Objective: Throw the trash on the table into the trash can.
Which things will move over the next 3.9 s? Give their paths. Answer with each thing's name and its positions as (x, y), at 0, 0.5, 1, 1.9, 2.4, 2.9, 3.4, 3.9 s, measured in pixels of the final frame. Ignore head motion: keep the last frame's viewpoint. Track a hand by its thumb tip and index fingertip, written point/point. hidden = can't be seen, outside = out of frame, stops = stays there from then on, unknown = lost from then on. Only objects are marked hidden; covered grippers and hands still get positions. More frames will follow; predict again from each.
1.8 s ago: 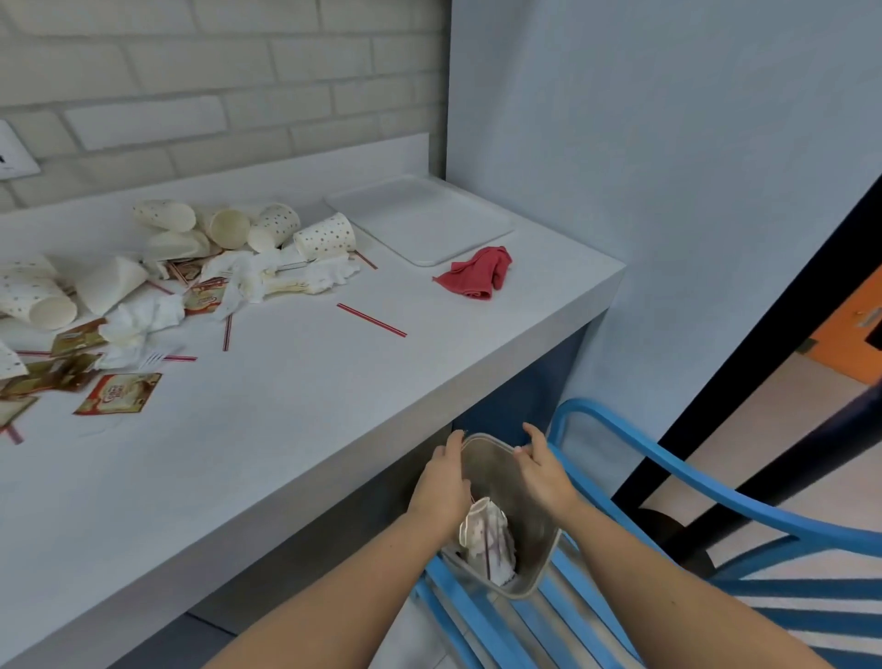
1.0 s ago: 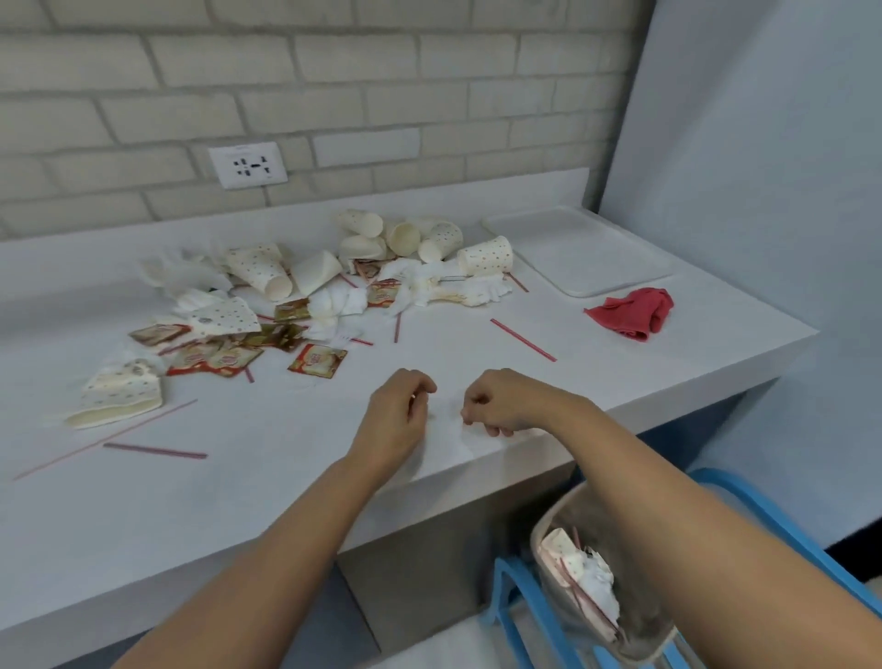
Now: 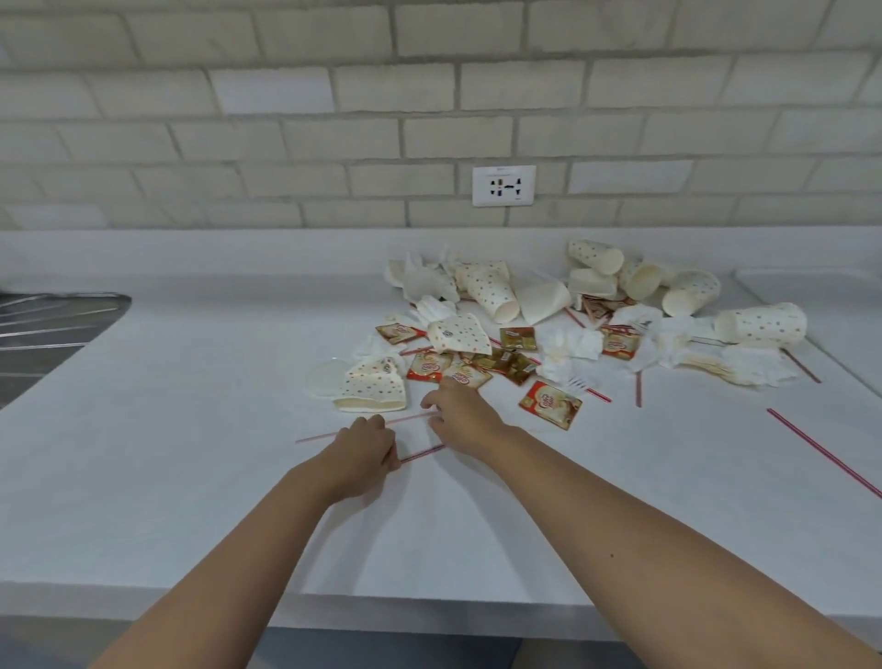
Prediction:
flattened dotted paper cup: (372, 386) (372, 386) (379, 383) (398, 406) (385, 369) (377, 366) (421, 360) (747, 473)
red straw: (418, 454) (389, 428) (388, 430) (370, 331) (339, 314) (325, 307) (379, 304) (786, 402)
crushed dotted paper cup: (459, 334) (459, 334) (459, 334) (459, 334) (454, 328) (468, 320) (473, 312) (881, 463)
left hand: (396, 447)/(389, 453) (373, 422)/(375, 420) (379, 427)/(373, 434) (394, 368)/(373, 375) (366, 341)/(354, 362) (357, 336)/(333, 355) (406, 330)/(406, 337) (762, 427)/(746, 440)
right hand: (433, 412)/(423, 400) (416, 406)/(408, 409) (406, 384)/(407, 379) (430, 392)/(421, 400) (434, 328)/(482, 312) (408, 326)/(442, 297) (461, 320)/(483, 290) (866, 495)/(837, 417)

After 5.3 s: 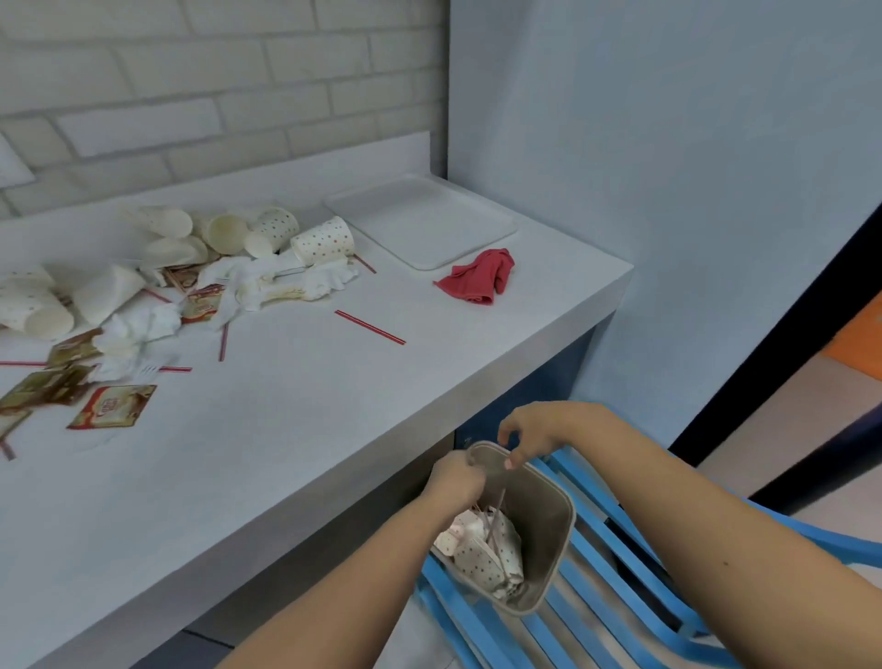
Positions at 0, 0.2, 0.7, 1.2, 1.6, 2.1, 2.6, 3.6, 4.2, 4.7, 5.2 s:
red straw: (371, 327) (371, 327) (371, 327) (322, 352) (293, 311) (301, 284) (332, 248) (305, 197) (411, 228) (495, 304) (496, 413)
red and cream creamer sachet: (112, 406) (112, 406) (112, 406) (118, 415) (149, 371) hidden hidden (175, 195) (279, 209) (395, 357) (413, 384)
stained white tissue: (309, 283) (309, 283) (309, 283) (309, 283) (309, 283) (290, 291) (321, 264) (283, 221) (381, 263) (474, 339) (499, 455)
long crumpled white tissue: (240, 287) (240, 287) (240, 287) (240, 287) (240, 287) (241, 282) (280, 283) (221, 184) (323, 174) (430, 347) (444, 408)
dotted paper cup: (322, 241) (322, 241) (322, 241) (322, 241) (322, 241) (322, 241) (322, 241) (280, 262) (288, 319) stops
left hand: (479, 466)/(481, 466) (442, 420)/(454, 433) (186, 386)/(202, 381) (113, 436)/(120, 396) (148, 364)/(168, 348) (190, 255)/(186, 285) (263, 284)/(255, 281) (210, 197)/(193, 208) (313, 204)/(300, 221) (422, 359)/(402, 356) (444, 392)/(430, 384)
right hand: (503, 465)/(499, 445) (454, 429)/(457, 439) (375, 332)/(371, 329) (314, 346)/(314, 340) (301, 314)/(307, 323) (293, 301)/(307, 292) (338, 274)/(339, 260) (314, 232)/(318, 229) (408, 266)/(409, 270) (481, 337)/(502, 345) (493, 444)/(507, 455)

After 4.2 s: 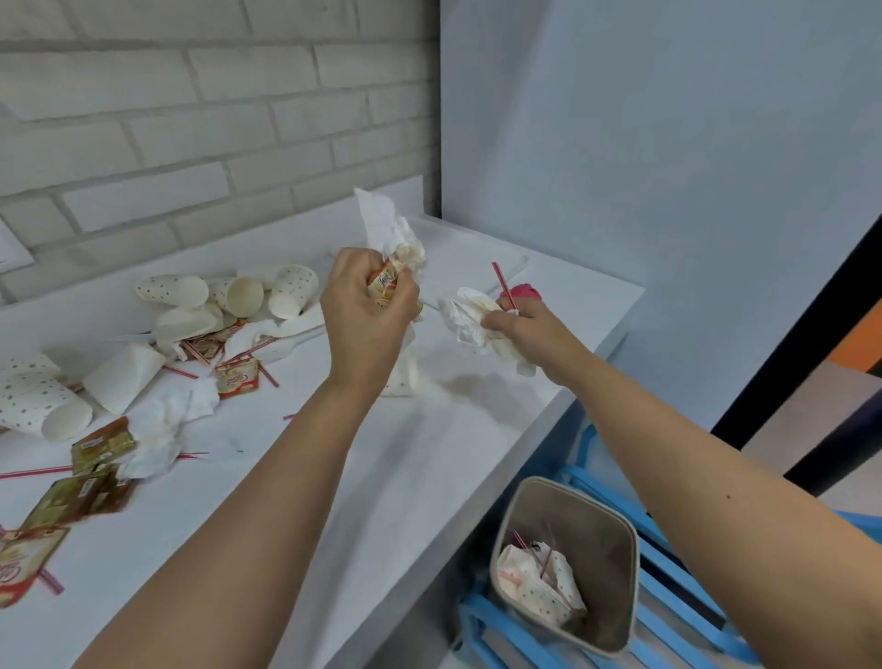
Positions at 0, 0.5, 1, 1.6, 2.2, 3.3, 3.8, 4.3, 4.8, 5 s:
red straw: (504, 287) (581, 350) (566, 452) (577, 548) hidden hidden hidden hidden hidden hidden
red and cream creamer sachet: (384, 283) (486, 414) (507, 439) (482, 410) (155, 344) (586, 465) (584, 548) (565, 580) hidden hidden
stained white tissue: (478, 324) (569, 387) (580, 494) (558, 544) hidden hidden hidden hidden hidden hidden
long crumpled white tissue: (390, 237) (489, 393) (509, 454) (500, 429) (208, 317) (562, 477) (547, 532) (542, 565) stops
dotted paper cup: (400, 375) (400, 375) (400, 375) (400, 375) (280, 510) (583, 525) (587, 586) stops
left hand: (403, 271)/(392, 290) (500, 409)/(486, 410) (525, 440)/(515, 435) (506, 408)/(492, 404) (160, 292)/(157, 301) (578, 442)/(581, 448) (575, 515)/(565, 519) (564, 466)/(565, 465) (392, 426)/(398, 428) (288, 449)/(293, 449)
right hand: (482, 319)/(488, 324) (553, 380)/(582, 386) (566, 483)/(577, 492) (526, 411)/(528, 423) (284, 542)/(262, 442) (618, 496)/(606, 490) (647, 512)/(630, 496) (597, 479)/(587, 474) (428, 434)/(426, 441) (372, 417)/(360, 420)

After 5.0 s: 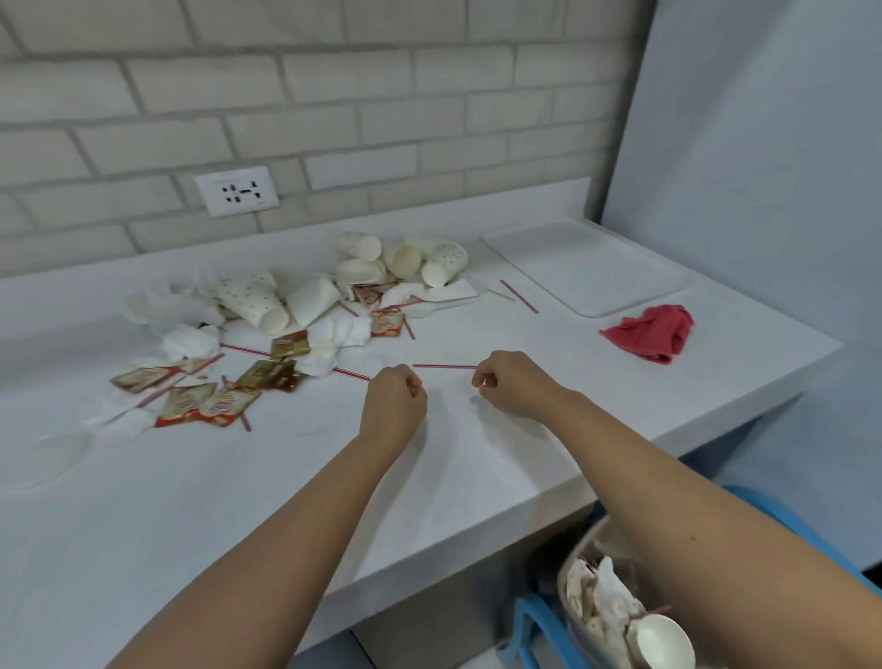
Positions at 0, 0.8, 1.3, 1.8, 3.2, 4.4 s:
red straw: (446, 366) (427, 365) (404, 356) hidden (306, 410) (731, 554)
red straw: (351, 374) (357, 380) (360, 383) (365, 392) (316, 313) (603, 602)
crumpled white tissue: (335, 337) (335, 337) (335, 337) (327, 351) (344, 450) (690, 600)
left hand: (413, 386)/(417, 387) (359, 374)/(368, 376) (345, 369)/(342, 375) (341, 380)/(371, 364) (318, 294)/(323, 291) (626, 567)/(637, 585)
right hand: (487, 383)/(476, 383) (440, 365)/(434, 369) (418, 360)/(418, 368) (316, 329)/(339, 300) (310, 420)/(311, 423) (703, 570)/(709, 588)

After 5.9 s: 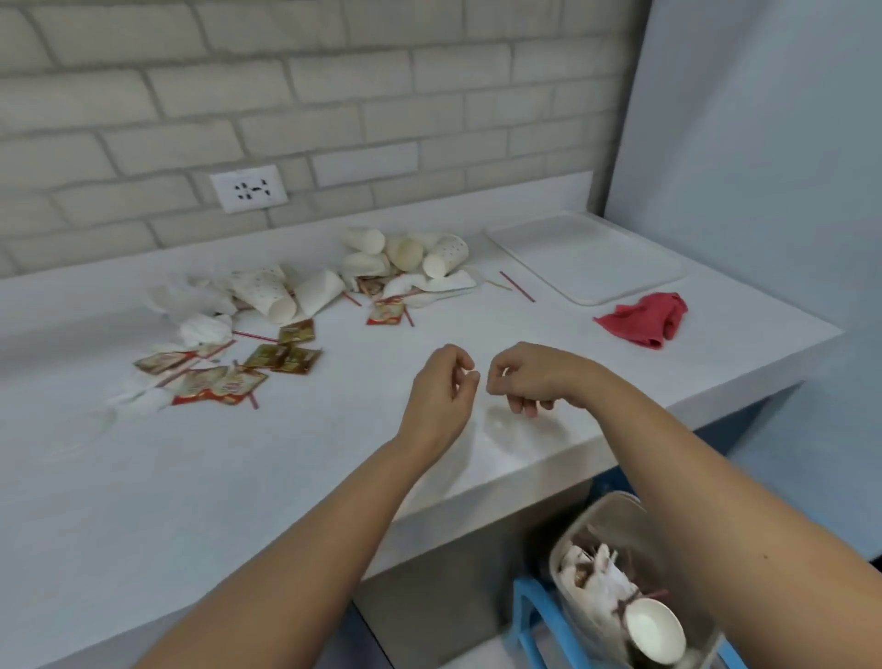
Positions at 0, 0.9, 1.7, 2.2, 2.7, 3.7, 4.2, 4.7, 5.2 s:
pair of red and cream creamer sachets: (216, 385) (260, 391) (267, 396) (296, 346) (502, 338) (628, 541) (596, 587) stops
bunch of gold coffee sachets: (283, 359) (269, 358) (291, 374) (355, 352) (566, 376) (702, 541) hidden hidden hidden
left hand: (472, 370)/(471, 372) (244, 371)/(197, 370) (239, 381)/(228, 369) (278, 330)/(274, 333) (502, 328)/(501, 319) (653, 540)/(644, 525) (628, 511)/(610, 495) (553, 400)/(562, 409) (289, 374)/(299, 377)
right hand: (492, 388)/(493, 398) (273, 340)/(319, 328) (291, 364)/(299, 357) (348, 346)/(356, 344) (557, 362)/(565, 362) (707, 534)/(710, 535) (666, 524)/(665, 530) (575, 426)/(572, 434) (361, 387)/(360, 398)

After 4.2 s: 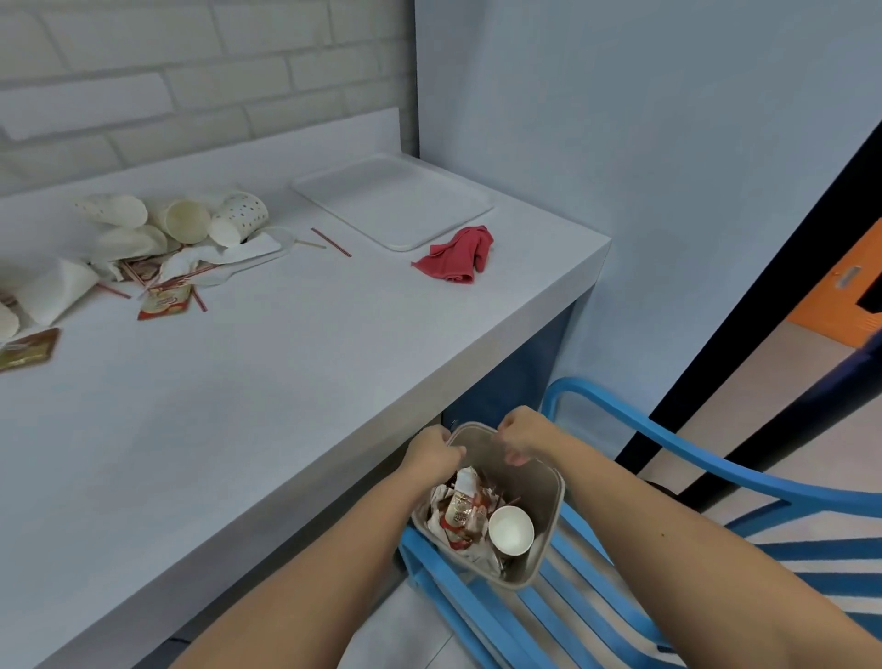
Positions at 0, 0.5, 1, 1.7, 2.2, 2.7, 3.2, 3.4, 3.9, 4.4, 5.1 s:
translucent plastic lid: outside outside outside outside outside outside outside outside outside (41, 316) (476, 387)
red straw: outside outside outside outside outside outside outside outside outside (97, 216) (519, 320)
crumpled white tissue: outside outside outside outside outside outside outside outside outside (137, 284) (503, 368)
creamer sachet with white tissue: outside outside outside outside outside outside outside outside outside (44, 257) (466, 424)
left hand: (463, 446)/(450, 433) (358, 362)/(372, 369) outside outside outside outside outside outside outside (63, 292)/(67, 282) (483, 366)/(483, 350)
right hand: (499, 444)/(500, 449) (385, 383)/(387, 391) (110, 407)/(115, 420) outside outside outside outside outside outside (133, 261)/(108, 258) (508, 363)/(500, 355)

